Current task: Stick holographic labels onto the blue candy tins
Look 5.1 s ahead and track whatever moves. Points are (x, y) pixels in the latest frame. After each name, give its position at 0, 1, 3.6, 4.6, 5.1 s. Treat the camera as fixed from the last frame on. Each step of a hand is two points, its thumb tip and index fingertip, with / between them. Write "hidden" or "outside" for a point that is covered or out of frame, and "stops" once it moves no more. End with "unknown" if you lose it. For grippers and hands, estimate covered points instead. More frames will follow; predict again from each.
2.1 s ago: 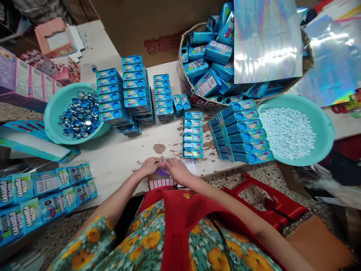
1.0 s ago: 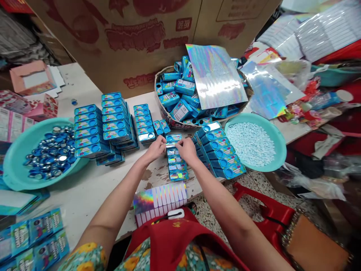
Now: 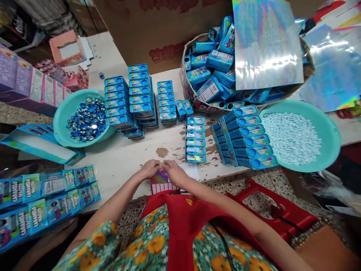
holographic label sheet with striped backing: (168, 179) (175, 178) (175, 178) (176, 177) (174, 180)
left hand: (161, 168)/(160, 172) (184, 126)/(185, 124) (196, 149)/(194, 151) (153, 172)/(156, 171) (153, 171)/(157, 171)
right hand: (167, 172)/(161, 165) (196, 126)/(197, 129) (233, 175)/(224, 169) (165, 178)/(156, 173) (161, 177)/(158, 177)

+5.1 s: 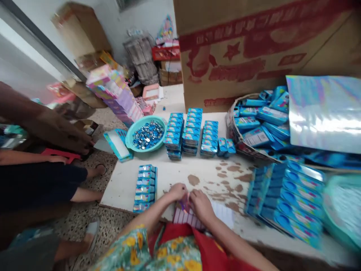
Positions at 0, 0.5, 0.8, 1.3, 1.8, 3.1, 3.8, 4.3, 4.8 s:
holographic label sheet with striped backing: (200, 215) (198, 215) (198, 215) (198, 215) (201, 218) (204, 214) (212, 214) (212, 214) (203, 213)
holographic label strip: (187, 200) (219, 199) (280, 217) (293, 222) stops
holographic label strip: hidden hidden hidden hidden hidden (187, 196) (268, 205) (290, 208) (295, 211)
left hand: (184, 193)/(187, 195) (217, 198)/(215, 203) (275, 210)/(271, 211) (269, 210)/(270, 206) (190, 207)/(189, 200) (184, 190)/(185, 194) (267, 201)/(268, 203) (272, 200)/(268, 197) (185, 199)/(183, 195)
right hand: (192, 202)/(189, 201) (221, 196)/(222, 200) (294, 226)/(290, 226) (313, 225)/(332, 233) (224, 210)/(222, 206) (189, 207)/(187, 202) (284, 214)/(282, 215) (312, 212)/(321, 215) (229, 201)/(228, 197)

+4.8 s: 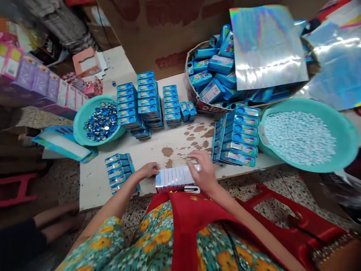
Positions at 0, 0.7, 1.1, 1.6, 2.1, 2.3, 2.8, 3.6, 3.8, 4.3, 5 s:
holographic label sheet with striped backing: (177, 179) (169, 180) (164, 180) (232, 205) (232, 205) (232, 205) (232, 205) (232, 205) (232, 205) (171, 176) (173, 191)
holographic label strip: hidden (158, 177) (157, 175) (165, 160) (209, 147) (224, 142) (221, 147) (237, 139) (242, 138) stops
left hand: (160, 174)/(158, 171) (156, 170)/(154, 170) (155, 170)/(156, 170) (161, 160)/(164, 156) (213, 144)/(210, 148) (223, 146)/(224, 147) (219, 148)/(216, 152) (239, 144)/(233, 131) (199, 147)/(198, 142) (162, 167)/(160, 164) (154, 171)/(148, 157)
right hand: (192, 163)/(190, 159) (161, 173)/(156, 168) (159, 178)/(155, 174) (166, 163)/(166, 165) (225, 146)/(223, 149) (246, 142)/(241, 148) (238, 147)/(237, 151) (253, 135)/(261, 132) (260, 141)/(268, 135) (186, 160)/(187, 155) (202, 171)/(204, 157)

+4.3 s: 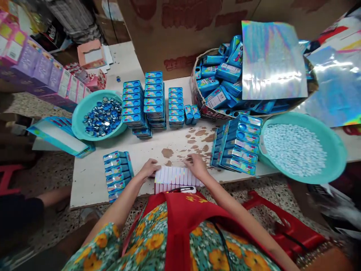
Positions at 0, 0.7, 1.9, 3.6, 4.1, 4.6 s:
holographic label sheet with striped backing: (177, 178) (184, 189) (189, 217) hidden (212, 181) (182, 173)
left hand: (162, 167)/(160, 164) (156, 171)/(150, 157) (161, 176)/(159, 168) unknown
right hand: (186, 162)/(188, 157) (203, 174)/(205, 161) (196, 175)/(195, 174) unknown

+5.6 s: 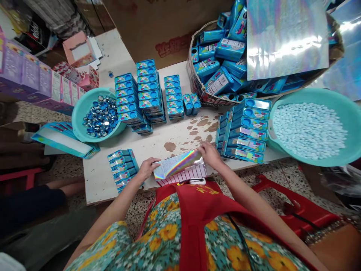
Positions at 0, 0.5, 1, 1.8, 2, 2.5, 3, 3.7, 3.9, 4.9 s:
holographic label sheet with striped backing: (179, 168) (181, 167) (184, 168) (180, 169) (183, 168) (191, 168) (191, 168) (188, 166) (184, 168) (180, 169)
holographic label strip: hidden hidden hidden (195, 151) (198, 151) (244, 138) (255, 118) (253, 122) stops
left hand: (159, 164)/(161, 161) (157, 161)/(153, 168) (197, 151)/(197, 153) (194, 148)/(194, 151) (194, 146)/(195, 147) (236, 138)/(233, 144) (248, 114)/(238, 123) (196, 145)/(189, 140) (190, 155)/(187, 155) (191, 150)/(190, 155)
right hand: (199, 147)/(200, 151) (201, 147)/(200, 151) (202, 147)/(202, 151) (200, 156)/(197, 153) (208, 158)/(206, 159) (260, 137)/(256, 138) (265, 117)/(262, 118) (265, 138)/(270, 131) (204, 159)/(203, 150) (198, 164)/(194, 161)

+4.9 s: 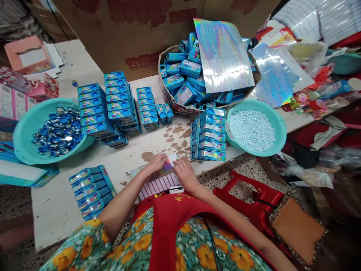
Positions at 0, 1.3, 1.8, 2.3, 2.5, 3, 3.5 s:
holographic label sheet with striped backing: (158, 179) (164, 175) (161, 176) (157, 181) (158, 178) (164, 174) (164, 174)
holographic label strip: (171, 160) (214, 118) (215, 120) (215, 120) (215, 120) hidden hidden
holographic label strip: hidden hidden hidden hidden (165, 164) (200, 129) (220, 110)
left hand: (168, 158)/(168, 163) (191, 128)/(189, 128) (166, 163)/(163, 158) (163, 159)/(163, 163) (162, 157)/(163, 159) (198, 128)/(196, 132) (218, 110)/(215, 115)
right hand: (176, 171)/(172, 169) (233, 118)/(235, 113) (176, 165)/(178, 154) (168, 168)/(165, 161) (170, 168)/(170, 167) (210, 129)/(209, 132) (228, 107)/(226, 110)

